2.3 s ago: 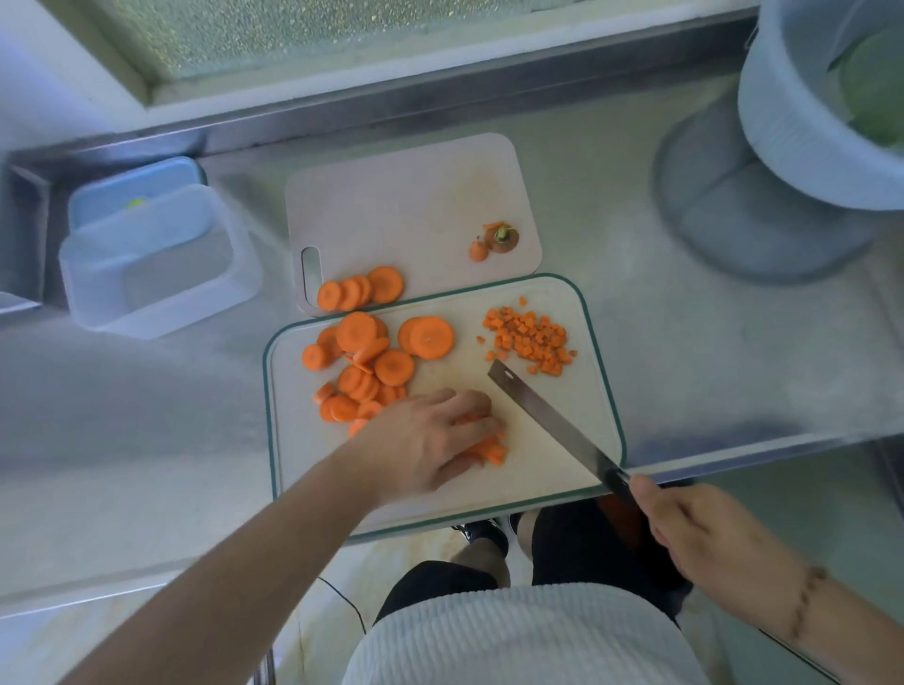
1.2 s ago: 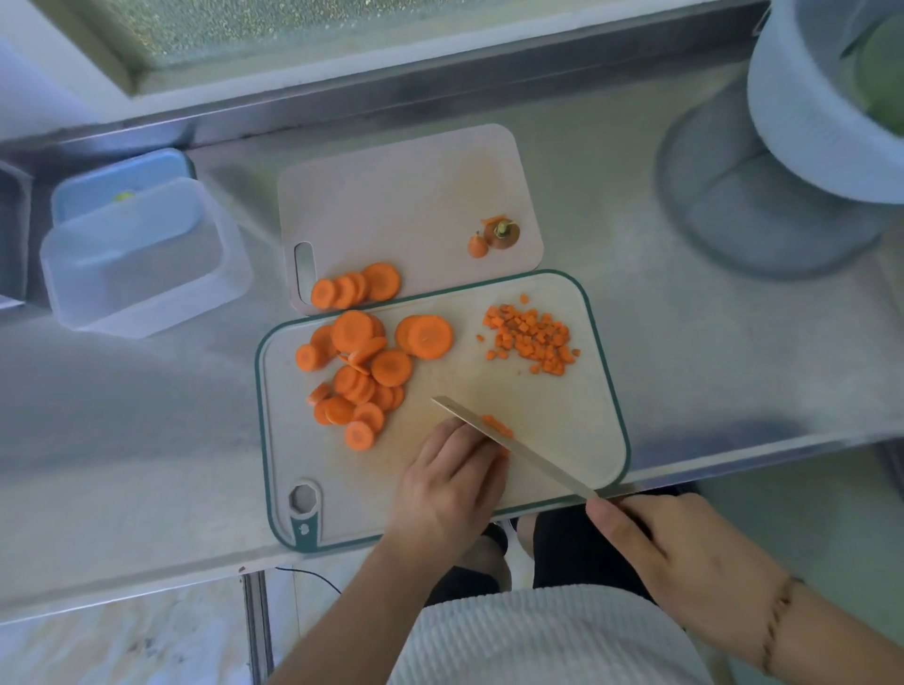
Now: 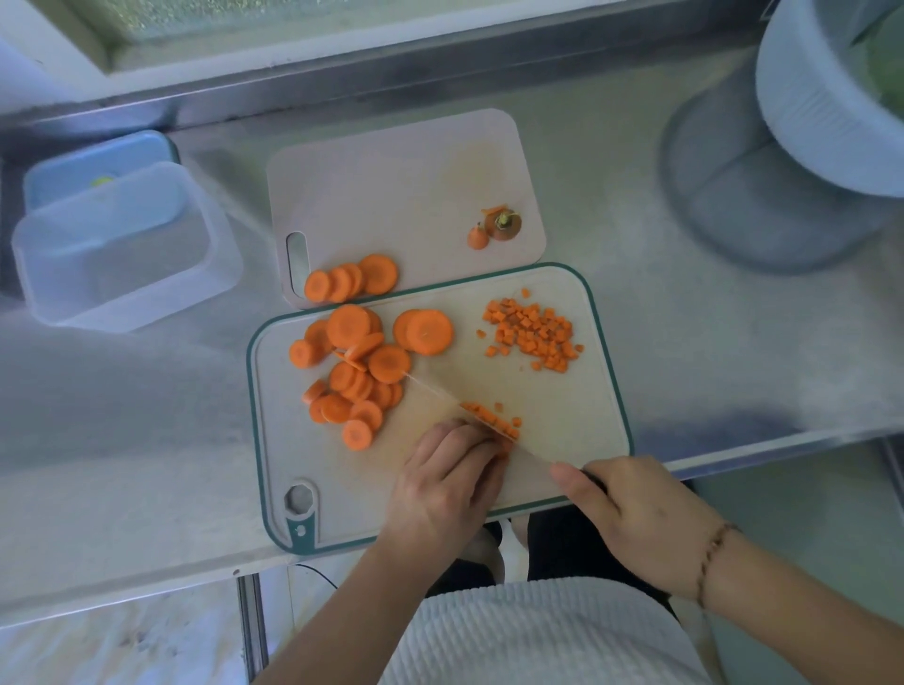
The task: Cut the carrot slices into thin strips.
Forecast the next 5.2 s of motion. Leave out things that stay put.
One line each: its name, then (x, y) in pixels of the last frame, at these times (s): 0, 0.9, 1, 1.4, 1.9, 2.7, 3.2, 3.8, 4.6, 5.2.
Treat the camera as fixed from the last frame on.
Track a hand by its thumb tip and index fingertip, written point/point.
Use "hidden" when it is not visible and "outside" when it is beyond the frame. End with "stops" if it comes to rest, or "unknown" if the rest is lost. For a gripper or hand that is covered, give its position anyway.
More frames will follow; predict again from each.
kitchen knife with black handle: (494, 428) (505, 436) (513, 452) (468, 429) (494, 462) (492, 481) (551, 383) (575, 408) (604, 393) (522, 416)
round carrot slice: (429, 332) (429, 332) (429, 332) (429, 332) (429, 332) (429, 332) (433, 299) (441, 297) (426, 296) (495, 433)
left hand: (495, 448)/(493, 442) (484, 457)/(482, 450) (482, 458)/(481, 452) (482, 454)/(484, 454) (476, 459)/(478, 461) (386, 485)/(397, 451) (398, 474)/(418, 455) (542, 381)/(507, 396) (442, 310)/(410, 272) (495, 442)/(497, 422)
right hand: (554, 473)/(613, 519) (563, 473)/(626, 531) (574, 494)/(622, 548) (529, 471)/(588, 521) (558, 490)/(587, 558) (555, 506)/(618, 540) (596, 394)/(644, 452) (608, 431)/(644, 435) (711, 435)/(649, 407) (577, 447)/(640, 478)

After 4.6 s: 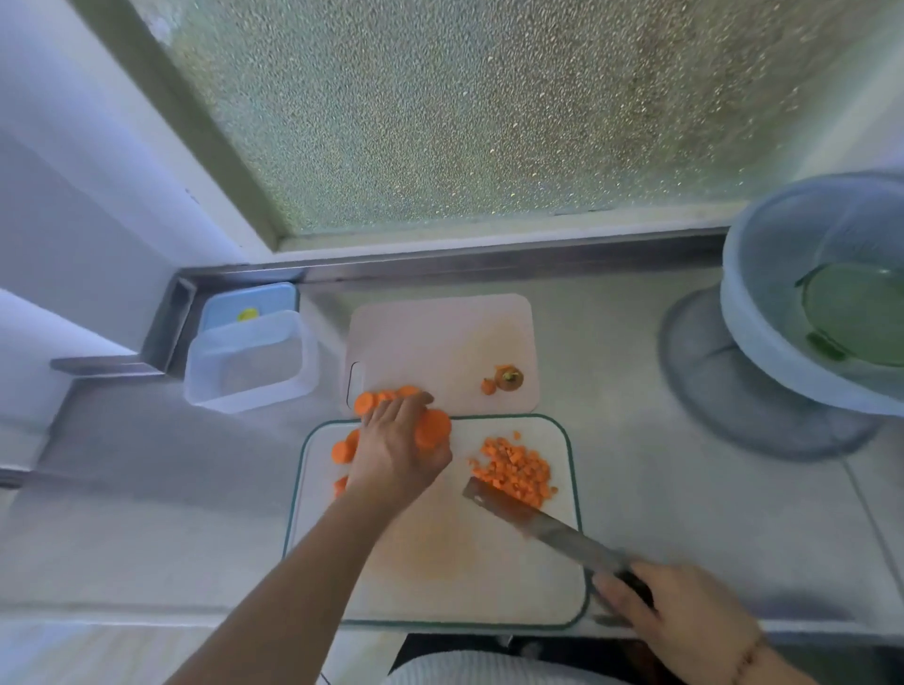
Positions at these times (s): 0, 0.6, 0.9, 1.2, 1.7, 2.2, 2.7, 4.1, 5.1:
kitchen knife with black handle: (551, 532) (483, 537) (482, 555) (462, 534) (470, 555) (478, 569) (473, 572) (519, 547) (469, 547)
round carrot slice: (432, 428) (469, 550) (464, 541) (465, 540) (465, 541) (464, 542) (460, 542) (462, 559) (451, 550)
left hand: (442, 440)/(427, 407) (470, 559)/(473, 540) (469, 560)/(472, 543) (468, 558)/(471, 541) (467, 557)/(469, 548) (462, 560)/(463, 553) (456, 562)/(457, 559) (461, 563)/(481, 535) (459, 557)/(445, 535)
right hand: (609, 584)/(600, 556) (518, 573)/(571, 617) (521, 593)/(579, 637) (499, 569)/(551, 617) (506, 594)/(557, 643) (511, 601)/(567, 652) (512, 607)/(572, 660) (558, 578)/(611, 659) (509, 585)/(555, 633)

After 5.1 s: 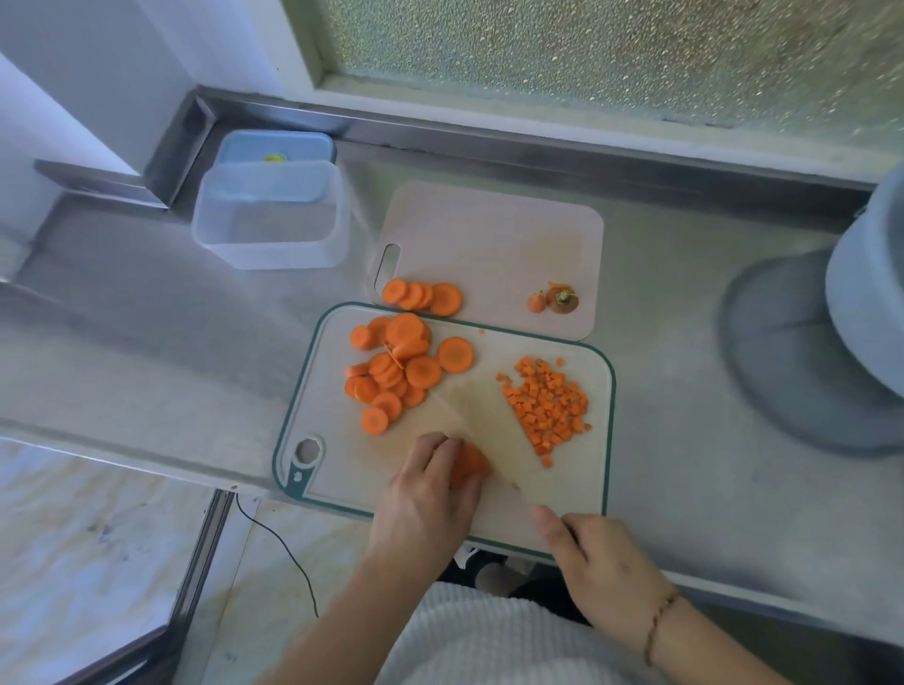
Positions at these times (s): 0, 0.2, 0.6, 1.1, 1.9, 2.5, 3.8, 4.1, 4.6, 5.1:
kitchen knife with black handle: (494, 463) (516, 457) (516, 456) (515, 456) (560, 398) (518, 460) (508, 496) (465, 453) (489, 480) (502, 499)
left hand: (477, 471)/(462, 446) (458, 488)/(439, 468) (466, 479)/(450, 478) (475, 485)/(465, 475) (545, 433)/(534, 440) (478, 469)/(479, 464) (478, 473)/(478, 473) (480, 471)/(478, 471) (473, 478)/(473, 476) (464, 483)/(468, 483)
right hand: (537, 510)/(572, 566) (560, 504)/(588, 563) (563, 504)/(592, 564) (562, 503)/(591, 564) (597, 433)/(600, 508) (562, 496)/(600, 562) (551, 537)/(596, 598) (509, 496)/(551, 556) (528, 519)/(568, 581) (544, 535)/(596, 594)

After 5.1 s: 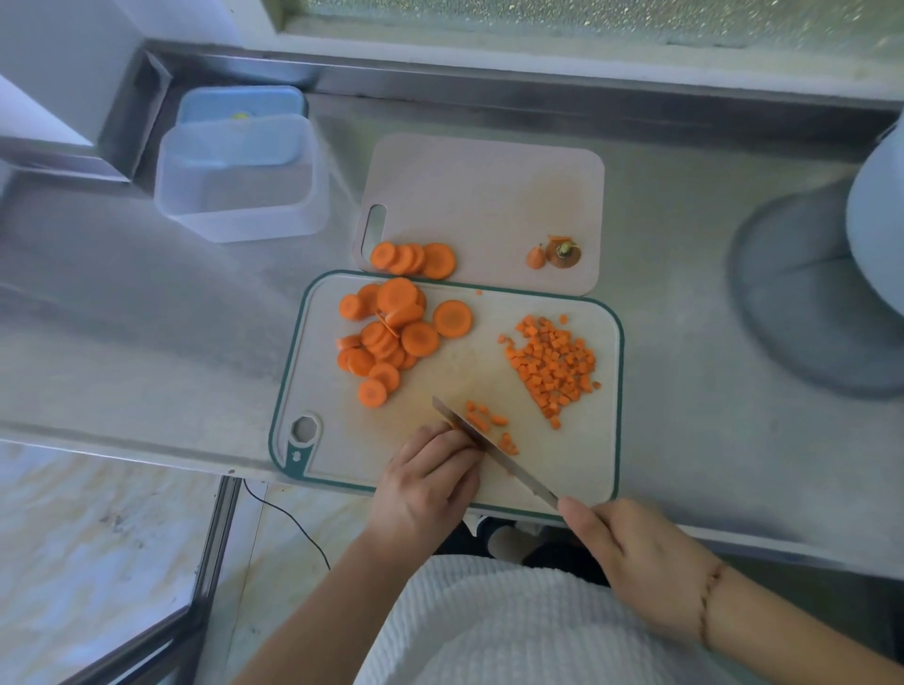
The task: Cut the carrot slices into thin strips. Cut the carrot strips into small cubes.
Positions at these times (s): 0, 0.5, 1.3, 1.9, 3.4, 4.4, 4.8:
kitchen knife with black handle: (511, 465) (503, 465) (497, 451) (469, 446) (559, 433) (614, 447) (559, 469)
round carrot slice: (452, 319) (452, 319) (452, 319) (452, 319) (452, 319) (467, 331) (439, 441)
left hand: (471, 451)/(475, 450) (462, 450)/(465, 451) (454, 454)/(455, 454) (459, 447)/(460, 448) (529, 389)/(494, 386) (465, 354)/(465, 312) (443, 448)/(439, 424)
right hand: (559, 498)/(616, 555) (556, 504)/(618, 552) (544, 488)/(603, 541) (517, 484)/(575, 532) (629, 492)/(597, 445) (697, 514)/(639, 471) (611, 469)/(673, 520)

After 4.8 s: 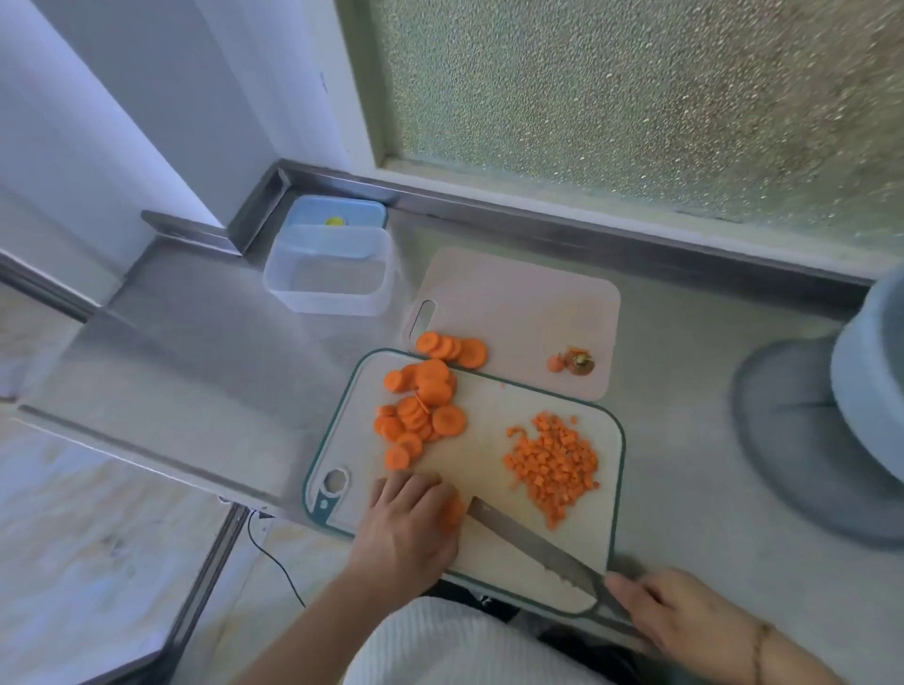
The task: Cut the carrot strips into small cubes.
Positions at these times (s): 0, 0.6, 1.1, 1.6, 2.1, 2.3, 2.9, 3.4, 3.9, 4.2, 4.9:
kitchen knife with black handle: (554, 558) (560, 436) (584, 417) (529, 520) (531, 543) (529, 541) (530, 546) (524, 547) (522, 553) (484, 513) (497, 528)
round carrot slice: (451, 511) (453, 508) (454, 506) (471, 514) (494, 510) stops
left hand: (452, 520)/(452, 497) (526, 495)/(517, 488) (533, 406)/(524, 398) (473, 528)/(475, 515) (497, 526)/(498, 515) (496, 525)/(500, 513) (494, 522)/(495, 516) (494, 524)/(493, 522) (480, 527)/(483, 526) stops
right hand: (599, 564)/(654, 626) (602, 469)/(620, 536) (616, 455)/(610, 527) (570, 554)/(615, 623) (567, 583)/(609, 649) (573, 586)/(608, 650) (573, 592)/(618, 660) (568, 590)/(612, 659) (565, 593)/(614, 663) (523, 560)/(564, 629) (531, 570)/(575, 639)

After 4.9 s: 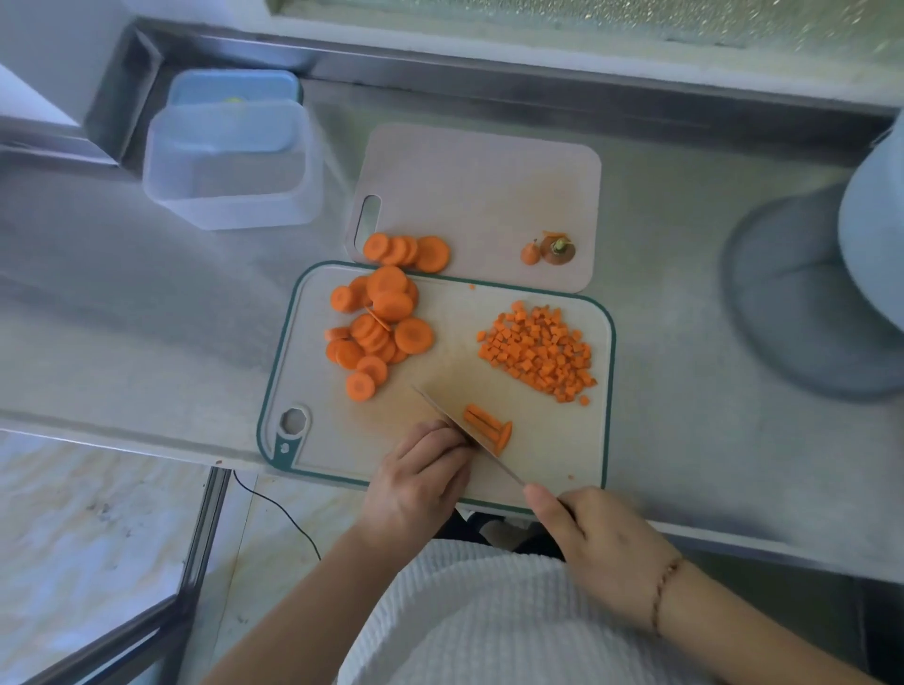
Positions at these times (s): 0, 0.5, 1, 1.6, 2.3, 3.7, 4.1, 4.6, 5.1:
kitchen knife with black handle: (483, 446) (555, 493) (658, 493) (649, 477) (637, 466) (526, 424) (528, 427) (533, 426) (514, 415)
round carrot slice: (483, 429) (478, 428) (500, 437) (484, 429) (492, 432) (466, 417) (466, 418) (472, 421) (489, 417)
left hand: (466, 446)/(468, 447) (441, 387)/(447, 384) (519, 446)/(499, 430) (493, 393)/(506, 372) (493, 435)/(497, 407) (463, 423)/(462, 421) (457, 427)/(456, 423) (476, 447)/(466, 405) (496, 430)/(485, 400)
right hand: (525, 486)/(578, 545) (659, 577)/(662, 553) (748, 565)/(739, 569) (759, 572)/(721, 549) (723, 541)/(719, 551) (578, 476)/(594, 529) (577, 481)/(596, 534) (582, 473)/(603, 530) (555, 460)/(586, 512)

